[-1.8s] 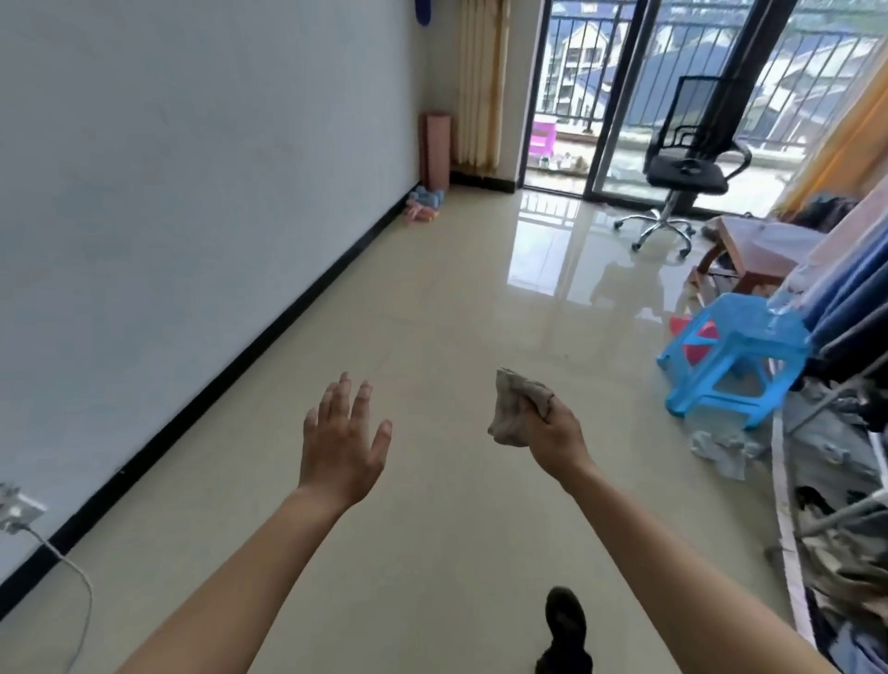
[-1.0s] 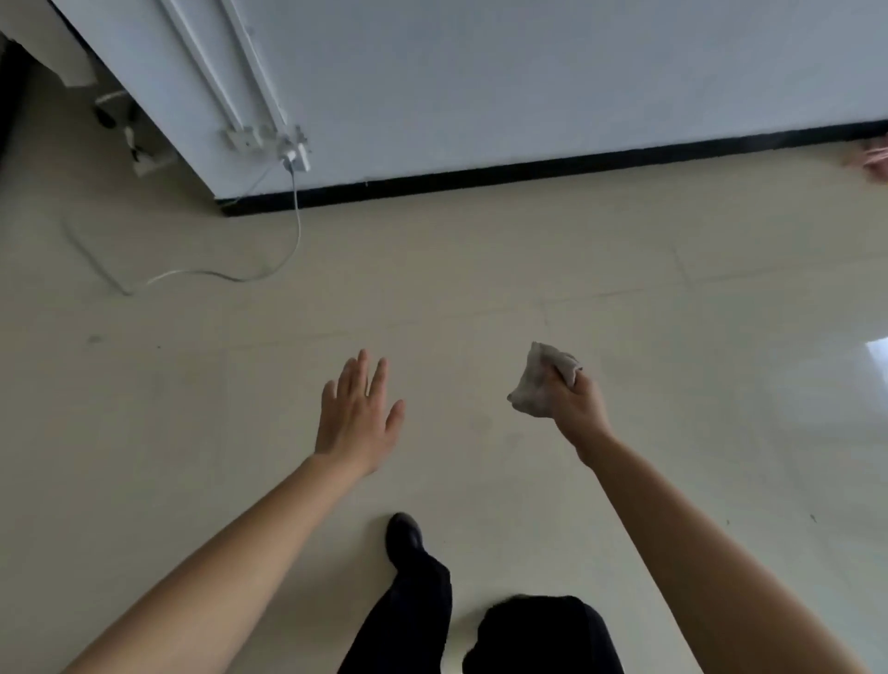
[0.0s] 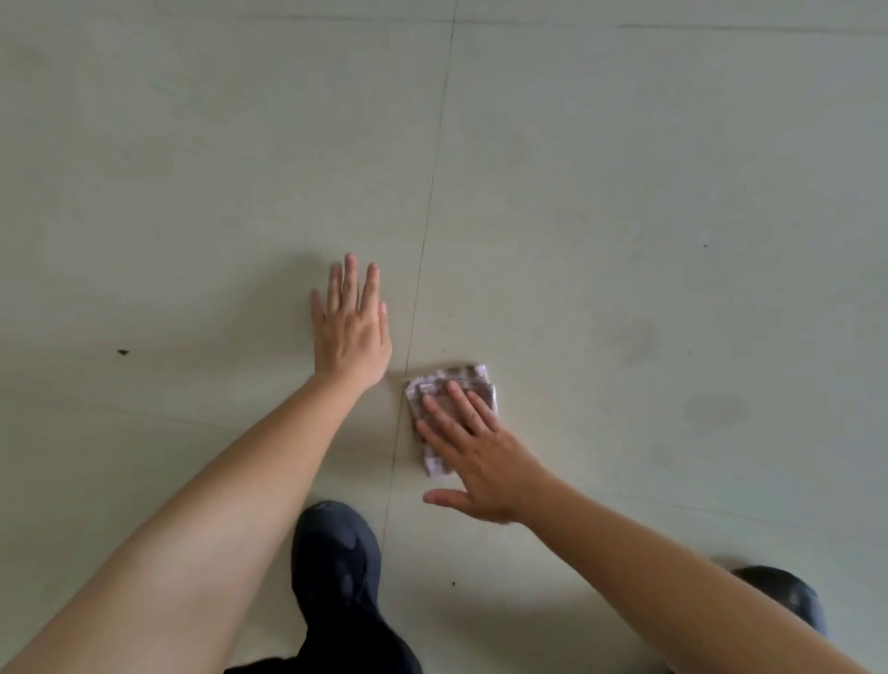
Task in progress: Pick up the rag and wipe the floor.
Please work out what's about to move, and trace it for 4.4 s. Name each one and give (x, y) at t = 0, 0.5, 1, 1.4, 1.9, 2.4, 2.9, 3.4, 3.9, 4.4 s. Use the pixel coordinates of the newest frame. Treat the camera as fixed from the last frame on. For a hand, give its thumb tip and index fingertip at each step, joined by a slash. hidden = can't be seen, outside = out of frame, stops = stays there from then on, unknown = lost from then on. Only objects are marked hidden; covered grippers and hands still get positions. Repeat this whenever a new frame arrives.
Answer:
gray checkered rag: (452, 414) (429, 380) (476, 338) (572, 301) (549, 302) (471, 311) (449, 266) (471, 214) (479, 79) (643, 43)
left hand: (380, 306)/(370, 270) (368, 306)/(366, 274) (375, 306)/(367, 269) (381, 305)/(367, 267) (401, 292)/(390, 252) (396, 260)/(388, 225) (375, 258)/(391, 222) (384, 184)/(387, 131) (402, 164)/(405, 115) (399, 166)/(403, 115)
right hand: (428, 478)/(423, 418) (416, 424)/(398, 383) (454, 377)/(443, 334) (544, 337)/(542, 293) (534, 335)/(523, 299) (475, 345)/(453, 316) (454, 304)/(431, 279) (477, 248)/(453, 222) (461, 112)/(448, 79) (600, 74)/(612, 38)

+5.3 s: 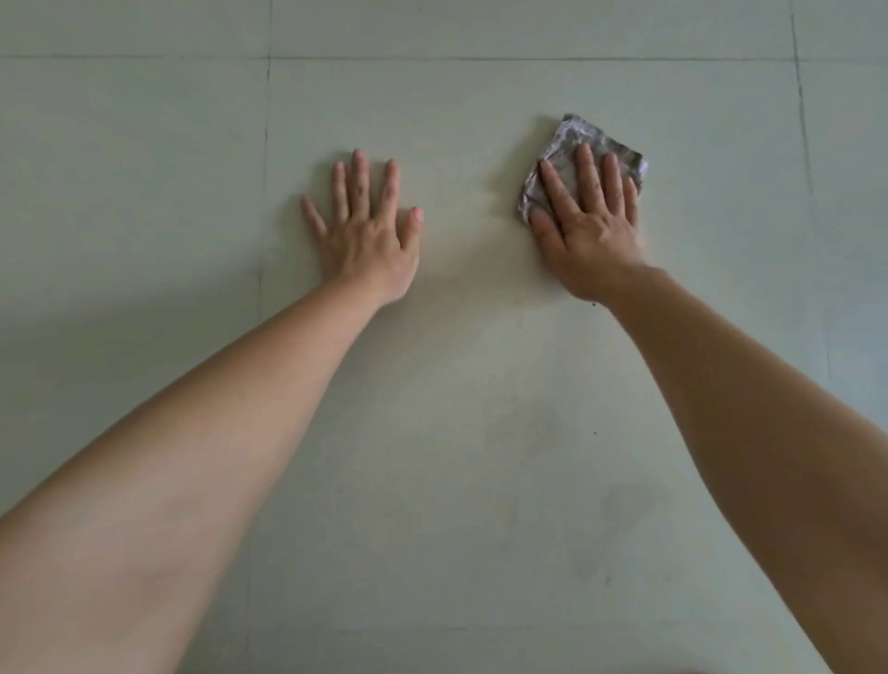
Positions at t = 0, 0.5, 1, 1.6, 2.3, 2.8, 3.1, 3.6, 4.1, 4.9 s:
gray checkered rag: (581, 177) (528, 89) (603, 152) (638, 289) (582, 427) (715, 526) (535, 581) (711, 518) (802, 475) (642, 313)
left hand: (412, 212)/(387, 164) (411, 213)/(387, 166) (413, 211)/(389, 165) (388, 353)/(377, 305) (392, 382)/(378, 330) (477, 395)/(471, 335) (501, 407)/(496, 348) (493, 410)/(491, 353) (466, 381)/(458, 326) (456, 317)/(453, 283)
right hand: (535, 209)/(547, 161) (490, 129)/(492, 87) (553, 185)/(566, 141) (588, 317)/(598, 271) (522, 459)/(543, 407) (661, 536)/(690, 490) (503, 627)/(506, 564) (649, 509)/(691, 474) (751, 450)/(815, 438) (586, 330)/(614, 284)

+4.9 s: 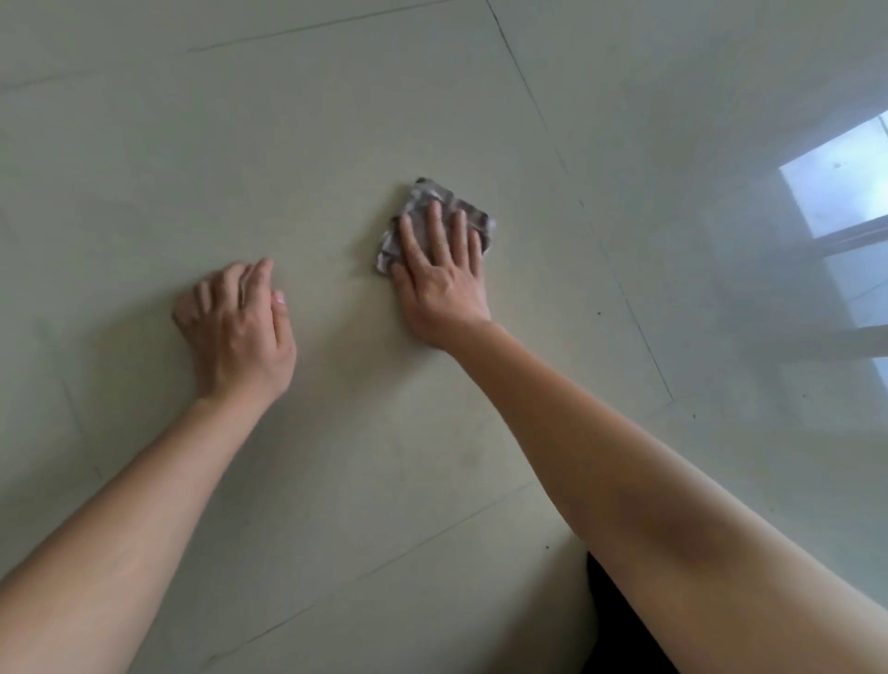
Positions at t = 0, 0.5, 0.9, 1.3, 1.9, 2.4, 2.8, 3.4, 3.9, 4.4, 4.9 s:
gray checkered rag: (436, 233) (495, 153) (467, 88) (286, 96) (466, 82) (432, 317) (608, 382) (616, 326) (761, 320) (778, 289) (650, 293)
left hand: (270, 294)/(258, 266) (283, 241)/(255, 201) (278, 237)/(251, 198) (278, 238)/(249, 200) (280, 238)/(253, 198) (277, 236)/(250, 198) (285, 239)/(256, 200) (506, 406)/(514, 351) (638, 398)/(642, 338) (635, 331)/(626, 306) (564, 253)/(566, 214)
right hand: (396, 264)/(406, 218) (455, 162)/(483, 130) (429, 105)/(446, 68) (253, 130)/(250, 86) (423, 94)/(449, 63) (407, 356)/(406, 309) (556, 387)/(590, 356) (581, 346)/(587, 302) (736, 344)/(730, 303) (748, 306)/(747, 271) (640, 330)/(620, 291)

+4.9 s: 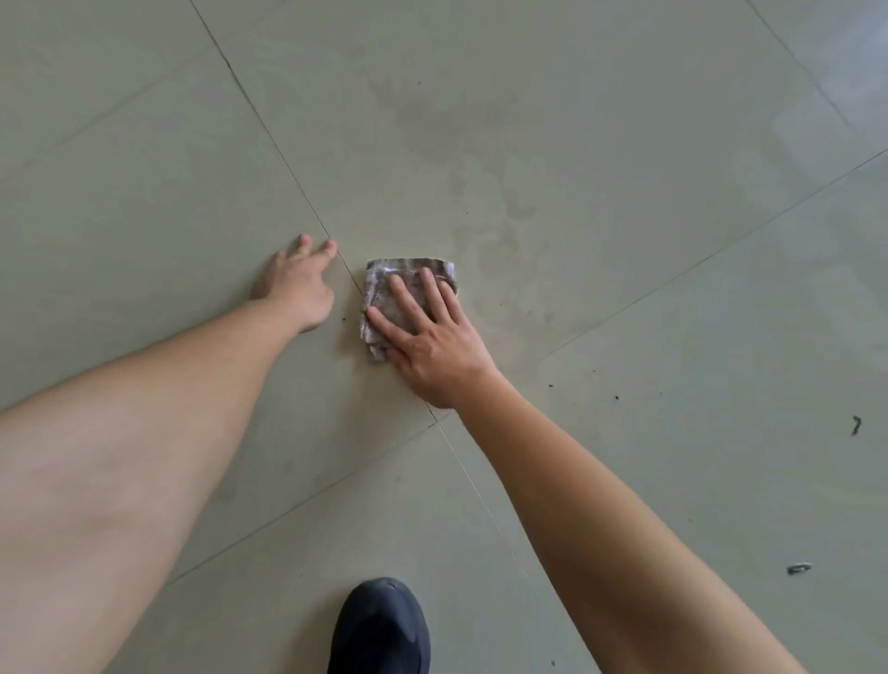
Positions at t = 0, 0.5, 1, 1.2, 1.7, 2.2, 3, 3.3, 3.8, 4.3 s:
gray checkered rag: (408, 306) (414, 285) (409, 303) (381, 238) (387, 164) (445, 53) (258, 68) outside outside (482, 48)
left hand: (312, 281)/(326, 237) (299, 282)/(331, 237) (271, 278)/(315, 238) (275, 245)/(300, 209) (252, 183)/(239, 152) (256, 186)/(239, 153) (252, 192)/(240, 164) (255, 192)/(241, 161) (250, 188)/(237, 161) (252, 184)/(240, 161)
right hand: (389, 349)/(374, 310) (382, 324)/(383, 279) (387, 344)/(381, 291) (358, 274)/(354, 241) (362, 204)/(356, 167) (406, 83)/(417, 49) (243, 105)/(230, 79) outside (333, 22)/outside (454, 87)/(456, 51)

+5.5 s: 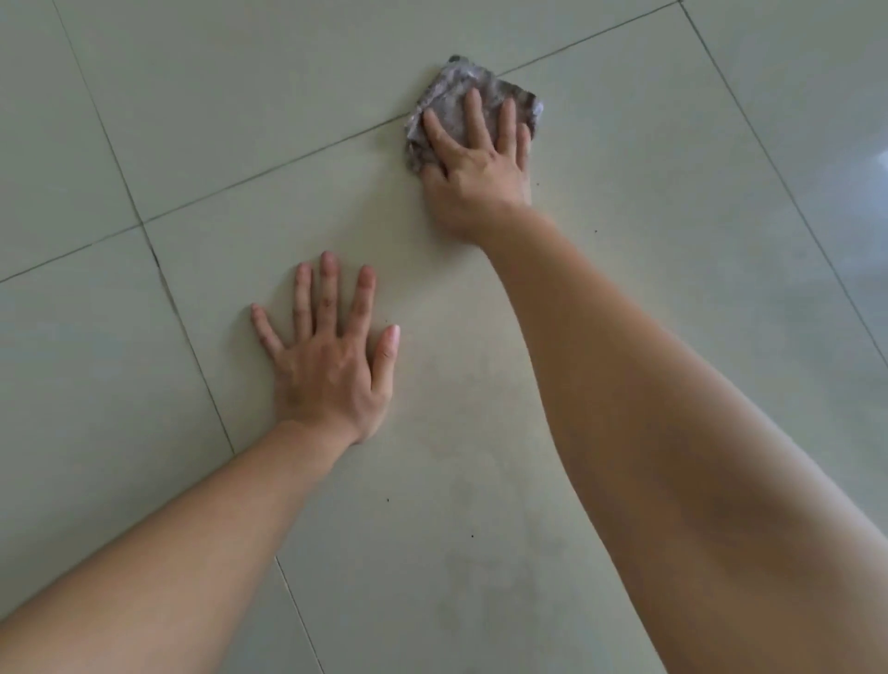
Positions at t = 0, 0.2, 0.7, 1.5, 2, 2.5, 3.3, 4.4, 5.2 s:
gray checkered rag: (472, 121) (438, 189) (542, 123) (541, 306) (686, 246) (806, 276) (813, 389) outside (612, 624)
left hand: (389, 328)/(363, 273) (385, 331)/(361, 274) (385, 330)/(358, 274) (382, 321)/(349, 264) (413, 336)/(363, 269) (421, 332)/(369, 264) (487, 349)/(456, 282) (585, 420)/(568, 347) (576, 424)/(569, 363)
right hand: (426, 160)/(430, 111) (424, 234)/(404, 195) (508, 162)/(504, 120) (509, 343)/(507, 287) (629, 271)/(646, 223) (755, 285)/(789, 239) (747, 392)/(786, 349) (827, 481)/outside (549, 655)/(586, 583)

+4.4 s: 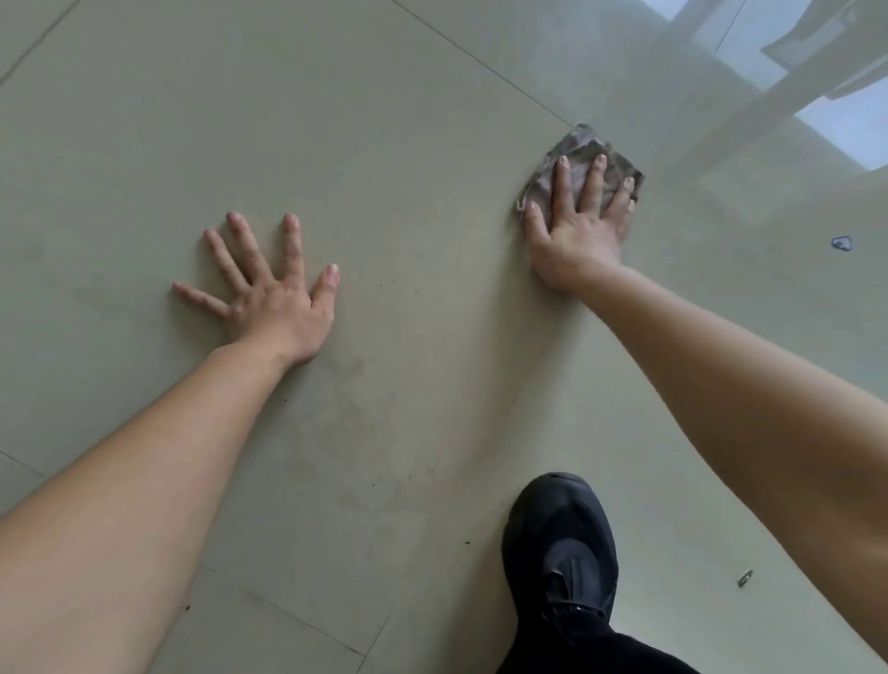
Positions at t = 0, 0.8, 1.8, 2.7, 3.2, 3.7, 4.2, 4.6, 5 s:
gray checkered rag: (580, 183) (431, 397) (384, 460) (617, 179) (666, 54) (623, 50) (576, 35) outside (505, 39)
left hand: (332, 266)/(286, 217) (320, 271)/(297, 230) (195, 429)/(211, 365) (547, 294)/(500, 255) (576, 106)/(520, 67) (496, 77)/(447, 25) (467, 46)/(416, 21) (456, 35)/(419, 10) (357, 9)/outside
right hand: (530, 206)/(563, 163) (395, 447)/(402, 383) (361, 520)/(348, 449) (605, 226)/(583, 175) (640, 100)/(631, 51) (603, 98)/(587, 48) (554, 82)/(540, 39) outside (532, 73)/(490, 49)

